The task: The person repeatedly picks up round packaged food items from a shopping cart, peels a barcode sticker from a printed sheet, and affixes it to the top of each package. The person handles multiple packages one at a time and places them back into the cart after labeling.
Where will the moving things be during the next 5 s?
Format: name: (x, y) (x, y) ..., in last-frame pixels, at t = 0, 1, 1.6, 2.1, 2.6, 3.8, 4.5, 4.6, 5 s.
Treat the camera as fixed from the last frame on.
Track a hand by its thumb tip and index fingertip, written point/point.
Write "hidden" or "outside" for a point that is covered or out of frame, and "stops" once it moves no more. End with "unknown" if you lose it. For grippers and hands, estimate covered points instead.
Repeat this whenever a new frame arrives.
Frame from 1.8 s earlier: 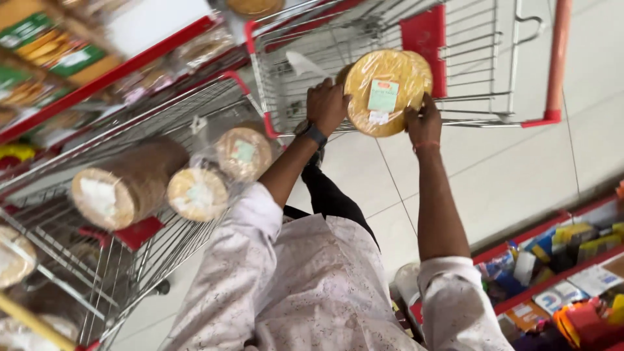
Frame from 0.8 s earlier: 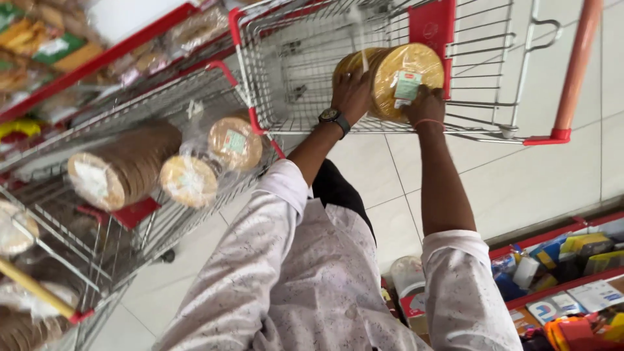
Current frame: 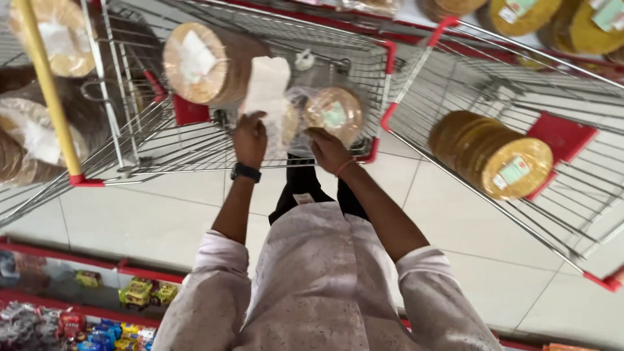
white barcode sticker sheet: (268, 102) (293, 108) (283, 112) (269, 118) (233, 110) hidden hidden hidden (193, 127)
round orange-yellow flatbread pack: hidden hidden hidden (292, 83) (272, 113) (234, 118) (232, 122) (228, 122) (201, 126)
clear plastic bag: (325, 117) (335, 105) (327, 104) (316, 97) hidden (299, 102) stops
left hand: (256, 121)/(261, 111) (292, 123)/(291, 116) (284, 129)/(284, 121) (271, 132)/(272, 123) (234, 131)/(239, 121) (246, 126)/(240, 127) (247, 137)/(239, 133) (243, 134)/(234, 132) (200, 140)/(197, 135)
right hand: (311, 143)/(305, 131) (312, 114)/(308, 93) (318, 116)/(313, 103) (324, 124)/(310, 108) (317, 129)/(336, 105) (253, 116)/(254, 94) (254, 107)/(260, 89) (255, 109)/(261, 88) (237, 132)/(240, 124)

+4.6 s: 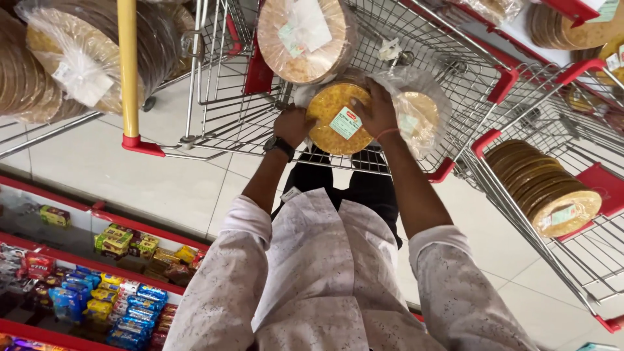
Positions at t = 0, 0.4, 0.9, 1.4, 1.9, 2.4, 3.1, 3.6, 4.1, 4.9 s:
white barcode sticker sheet: hidden (284, 109) (298, 113) (298, 105) (286, 107) (303, 118) (292, 80) (295, 82) (292, 83) (457, 141)
round orange-yellow flatbread pack: (341, 119) (338, 126) (342, 132) (342, 132) (342, 132) (342, 132) (342, 132) (353, 111) (349, 112) (518, 211)
left hand: (318, 123)/(305, 117) (287, 127)/(286, 121) (306, 145)/(306, 122) (303, 145)/(305, 125) (295, 143)/(298, 113) (297, 149)/(302, 126) (319, 116)/(304, 109) (324, 104)/(312, 104) (322, 102)/(310, 103) (487, 176)/(475, 170)
right hand: (353, 102)/(366, 80) (335, 128)/(342, 119) (329, 121)/(338, 121) (317, 131)/(323, 126) (303, 142)/(303, 135) (307, 144)/(307, 135) (341, 108)/(348, 108) (335, 105)/(345, 101) (363, 114)/(383, 105) (506, 203)/(507, 196)

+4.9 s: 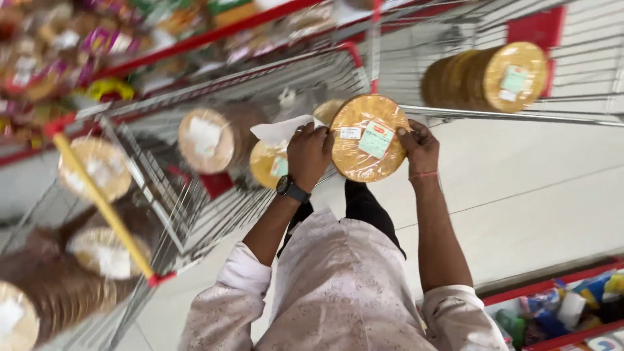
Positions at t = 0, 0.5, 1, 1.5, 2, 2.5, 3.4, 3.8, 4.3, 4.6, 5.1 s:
white barcode sticker sheet: (283, 131) (449, 52) (518, 35) (442, 76) (284, 150) (232, 214) (227, 175) (238, 172) (243, 168) (252, 160) (275, 139)
round orange-yellow flatbread pack: (370, 137) (517, 89) (506, 91) (531, 78) stops
round yellow flatbread pack: (273, 164) (273, 164) (273, 164) (273, 164) (273, 164) (273, 164) (273, 164) (275, 159) (275, 158) (276, 160) (344, 143)
left hand: (332, 132)/(325, 135) (489, 77)/(481, 76) (487, 83)/(485, 79) (447, 94)/(446, 74) (293, 158)/(280, 130) (236, 213)/(232, 194) (255, 173)/(249, 178) (261, 163)/(256, 170) (260, 162)/(259, 173) (261, 163)/(257, 178) (309, 145)/(305, 140)
right hand: (401, 130)/(402, 123) (541, 90)/(554, 80) (513, 104)/(531, 90) (453, 92)/(468, 89) (299, 152)/(294, 146) (222, 202)/(214, 198) (262, 159)/(259, 154) (260, 163)/(255, 153) (277, 149)/(278, 135) (280, 147)/(284, 134) (374, 135)/(373, 128)

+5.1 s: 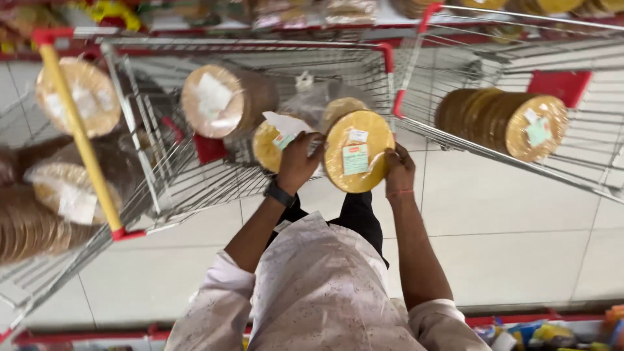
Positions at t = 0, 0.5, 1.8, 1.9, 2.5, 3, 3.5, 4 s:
white barcode sticker sheet: (291, 128) (471, 78) (440, 121) (398, 133) (222, 210) (208, 192) (191, 155) (217, 148)
round yellow flatbread pack: (359, 151) (534, 124) (539, 136) stops
left hand: (326, 144)/(321, 138) (512, 101)/(506, 94) (451, 153)/(451, 127) (414, 158)/(410, 135) (249, 206)/(234, 184) (236, 198)/(233, 182) (228, 184)/(228, 174) (254, 153)/(244, 154)
right hand: (391, 151)/(390, 144) (563, 144)/(569, 128) (460, 143)/(472, 135) (425, 147)/(436, 138) (251, 202)/(244, 196) (224, 191)/(220, 187) (249, 159)/(246, 149) (259, 142)/(260, 136)

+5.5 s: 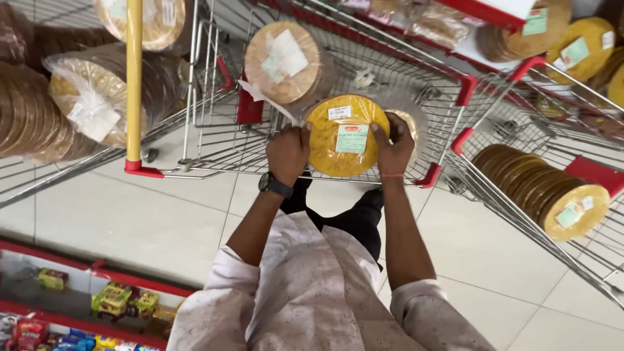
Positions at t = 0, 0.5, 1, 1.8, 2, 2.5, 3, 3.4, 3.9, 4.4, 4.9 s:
white barcode sticker sheet: (270, 103) (469, 102) (587, 132) (608, 187) (572, 184) (411, 163) (310, 162) (293, 174) (328, 167) (325, 163) (309, 157)
round yellow flatbread pack: (346, 136) (503, 171) (585, 201) (570, 212) stops
left hand: (309, 126)/(300, 139) (503, 151)/(480, 151) (590, 182)/(577, 179) (607, 195)/(599, 195) (578, 204)/(584, 189) (406, 191)/(409, 170) (308, 193)/(308, 170) (294, 184)/(293, 166) (320, 179)/(324, 163) (325, 180)/(312, 152) (310, 168)/(312, 160)
right hand: (372, 126)/(382, 114) (547, 186)/(548, 177) (614, 224)/outside (621, 212)/outside (570, 201)/(583, 202) (422, 197)/(432, 187) (327, 171)/(327, 167) (297, 177)/(290, 165) (333, 158)/(332, 157) (328, 159)/(340, 140) (341, 160)/(345, 141)

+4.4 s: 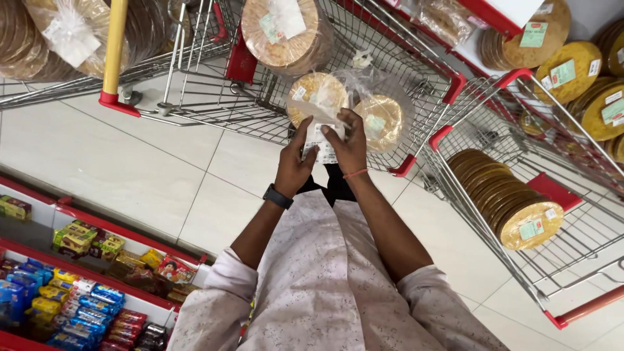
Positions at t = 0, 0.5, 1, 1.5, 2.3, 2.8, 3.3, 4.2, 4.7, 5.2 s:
white barcode sticker sheet: (320, 132) (303, 122) (303, 104) (306, 115) (308, 120) (311, 128) (305, 130) (228, 102) (243, 119) (232, 114)
stack of round yellow flatbread packs: (377, 122) (377, 122) (377, 122) (374, 131) (372, 131) (371, 129) (389, 142) (311, 114) (298, 105) (269, 108)
clear plastic bag: (379, 110) (379, 110) (372, 121) (373, 124) (373, 124) (373, 133) (362, 133) (366, 118) stops
left hand: (316, 149)/(309, 116) (302, 135)/(306, 126) (308, 120)/(312, 108) (314, 137)/(320, 125) (316, 141)/(318, 127) (317, 144)/(321, 130) (309, 145)/(311, 131) (240, 125)/(243, 110) (250, 135)/(248, 121) (238, 141)/(236, 116)
right hand: (323, 129)/(339, 111) (334, 134)/(343, 115) (374, 128)/(378, 121) (365, 127)/(368, 105) (365, 130)/(369, 118) (372, 145)/(373, 130) (398, 163)/(417, 138) (323, 111)/(335, 101) (312, 110)/(328, 100) (261, 137)/(271, 131)

